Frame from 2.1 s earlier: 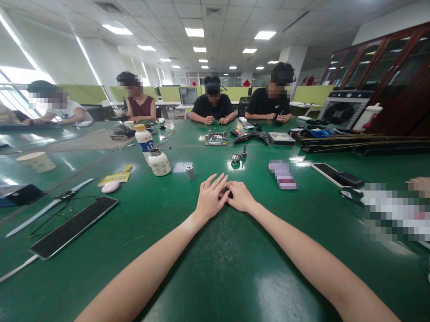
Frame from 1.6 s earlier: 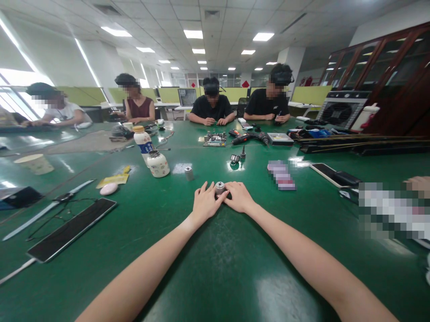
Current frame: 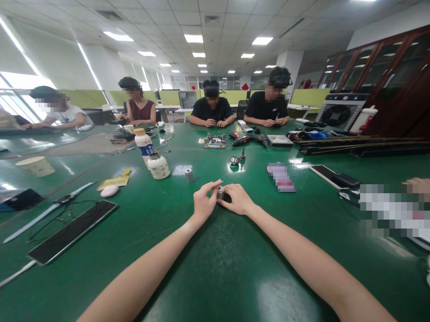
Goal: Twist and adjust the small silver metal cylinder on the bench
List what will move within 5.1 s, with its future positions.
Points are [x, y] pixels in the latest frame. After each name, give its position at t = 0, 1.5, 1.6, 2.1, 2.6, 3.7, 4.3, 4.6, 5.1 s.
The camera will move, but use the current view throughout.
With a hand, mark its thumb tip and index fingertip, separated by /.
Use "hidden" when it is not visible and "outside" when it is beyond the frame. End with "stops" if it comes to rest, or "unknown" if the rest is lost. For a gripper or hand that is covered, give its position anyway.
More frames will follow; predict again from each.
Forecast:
left hand: [217, 187]/[221, 182] [219, 188]/[220, 188] [219, 187]/[220, 188] [214, 185]/[214, 186] [214, 187]/[214, 186] [221, 187]/[222, 188] [215, 186]/[215, 187] [216, 192]/[216, 192] [219, 186]/[220, 186]

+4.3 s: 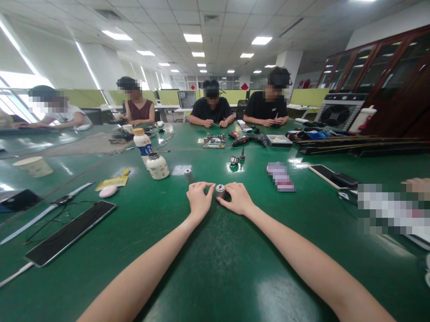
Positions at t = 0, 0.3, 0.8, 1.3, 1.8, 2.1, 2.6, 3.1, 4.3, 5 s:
left hand: [215, 186]/[214, 187] [216, 192]/[216, 192] [219, 186]/[220, 186] [221, 187]/[224, 185] [221, 188]/[222, 187] [221, 188]/[222, 187] [215, 185]/[215, 185] [216, 188]/[216, 186] [221, 187]/[223, 186] [214, 188]/[215, 187]

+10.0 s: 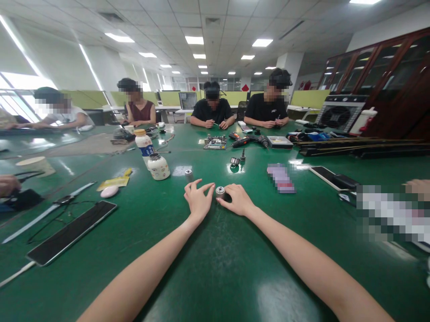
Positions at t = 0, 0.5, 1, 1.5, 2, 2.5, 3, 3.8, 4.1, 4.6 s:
left hand: [214, 187]/[214, 186] [220, 188]/[221, 186] [221, 188]/[222, 188] [214, 191]/[214, 192] [220, 187]/[220, 187] [221, 189]/[223, 188] [221, 188]/[222, 188] [218, 186]/[218, 185] [220, 187]/[220, 188] [221, 189]/[223, 188]

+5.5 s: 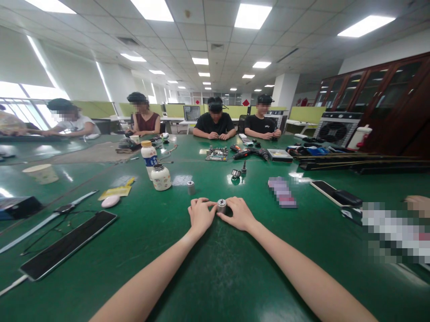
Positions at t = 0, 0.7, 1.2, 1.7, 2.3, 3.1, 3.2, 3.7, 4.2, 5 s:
left hand: [216, 204]/[217, 205] [222, 201]/[223, 200] [222, 201]/[224, 201] [222, 201]/[222, 202] [216, 204]/[215, 206] [222, 200]/[223, 199] [222, 200]/[224, 199] [223, 201]/[225, 199] [223, 202]/[227, 198] [215, 204]/[216, 203]

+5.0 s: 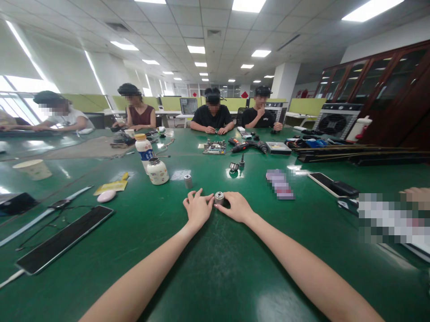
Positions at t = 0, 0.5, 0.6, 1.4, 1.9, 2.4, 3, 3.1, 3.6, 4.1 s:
left hand: [213, 197]/[213, 196] [218, 193]/[219, 192] [218, 193]/[220, 192] [220, 194]/[223, 192] [219, 194]/[220, 194] [220, 194]/[222, 193] [214, 195]/[212, 196] [213, 193]/[213, 193] [218, 192]/[220, 191] [220, 193]/[222, 192]

